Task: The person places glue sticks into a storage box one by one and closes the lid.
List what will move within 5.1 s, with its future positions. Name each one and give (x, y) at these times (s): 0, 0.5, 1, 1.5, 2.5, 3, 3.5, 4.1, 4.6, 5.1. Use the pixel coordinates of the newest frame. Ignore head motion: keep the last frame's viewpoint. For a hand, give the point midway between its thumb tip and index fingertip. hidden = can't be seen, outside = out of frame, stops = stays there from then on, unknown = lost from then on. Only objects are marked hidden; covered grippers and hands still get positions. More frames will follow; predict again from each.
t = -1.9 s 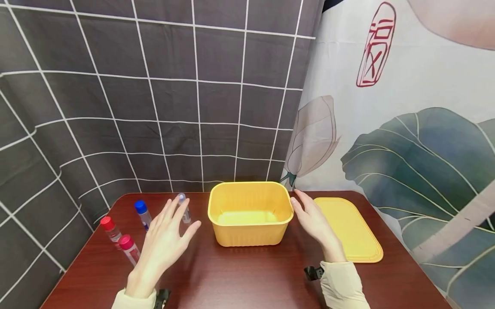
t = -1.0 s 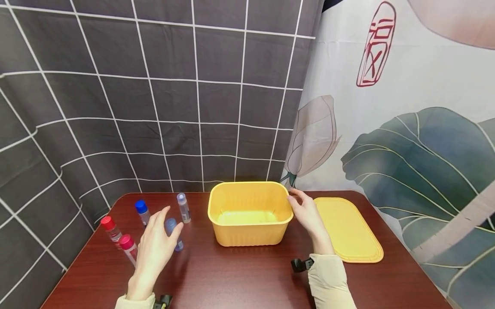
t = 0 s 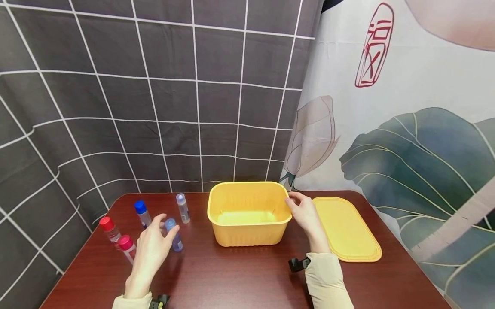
glue stick with light blue cap: (174, 235) (174, 235) (174, 234) (177, 225) (205, 195) (234, 190) (251, 192) (264, 197) (272, 203) (275, 207)
left hand: (173, 223) (172, 226) (173, 224) (174, 214) (207, 181) (239, 176) (258, 182) (271, 190) (277, 198) (280, 202)

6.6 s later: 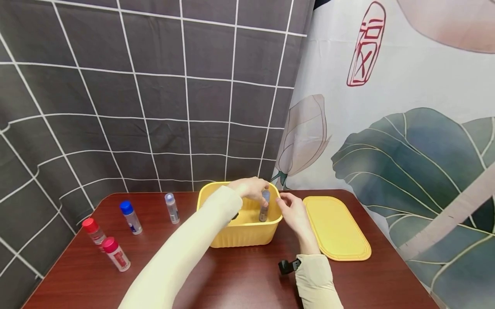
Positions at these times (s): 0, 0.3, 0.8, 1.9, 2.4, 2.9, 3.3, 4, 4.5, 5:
left hand: (271, 197) (272, 194) (270, 197) (207, 226) (175, 241) (141, 248) (122, 244) (110, 241) (113, 241) (114, 242)

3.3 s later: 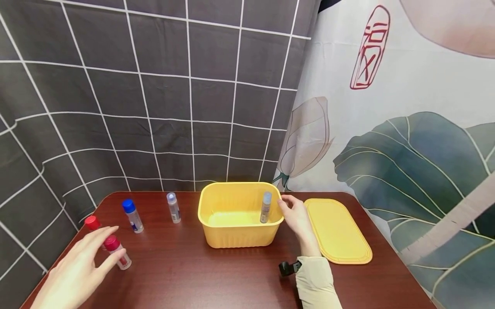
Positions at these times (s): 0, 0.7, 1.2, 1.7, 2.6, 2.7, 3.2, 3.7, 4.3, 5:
glue stick with pinkish-red cap: (118, 252) (118, 252) (118, 252) (118, 253) (152, 227) (161, 221) (195, 199) (230, 197) (250, 196) (257, 199)
left hand: (124, 242) (112, 239) (115, 239) (116, 240) (152, 214) (159, 211) (199, 191) (235, 188) (258, 188) (264, 193)

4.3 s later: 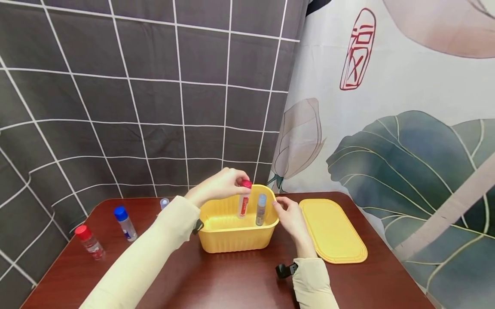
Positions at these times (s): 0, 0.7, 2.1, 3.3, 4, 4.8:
glue stick with pinkish-red cap: (244, 199) (251, 201) (252, 209) stops
left hand: (252, 190) (258, 195) (256, 203) (256, 204) (257, 203) (239, 189)

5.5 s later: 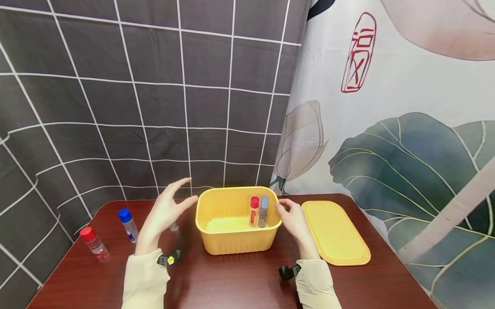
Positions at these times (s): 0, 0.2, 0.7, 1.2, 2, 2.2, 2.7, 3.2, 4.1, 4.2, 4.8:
clear glue stick with pale lavender cap: (173, 224) (173, 224) (173, 224) (172, 215) (172, 216) (171, 216) (171, 208) (168, 197) (192, 197) (197, 196) (213, 196)
left hand: (195, 189) (186, 190) (176, 198) (173, 202) (170, 204) (169, 204) (166, 197) (162, 189) (186, 190) (191, 190) (217, 186)

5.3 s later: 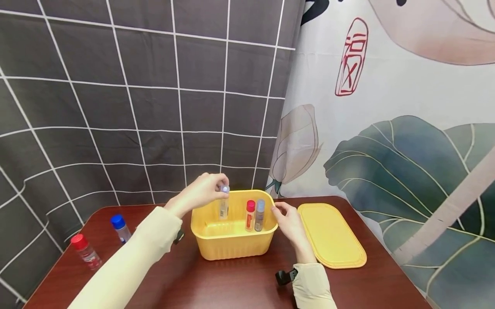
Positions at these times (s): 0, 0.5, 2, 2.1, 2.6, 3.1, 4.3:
clear glue stick with pale lavender cap: (224, 203) (236, 205) (241, 215) stops
left hand: (231, 193) (241, 200) (245, 206) (245, 206) (245, 207) (246, 206) (238, 204)

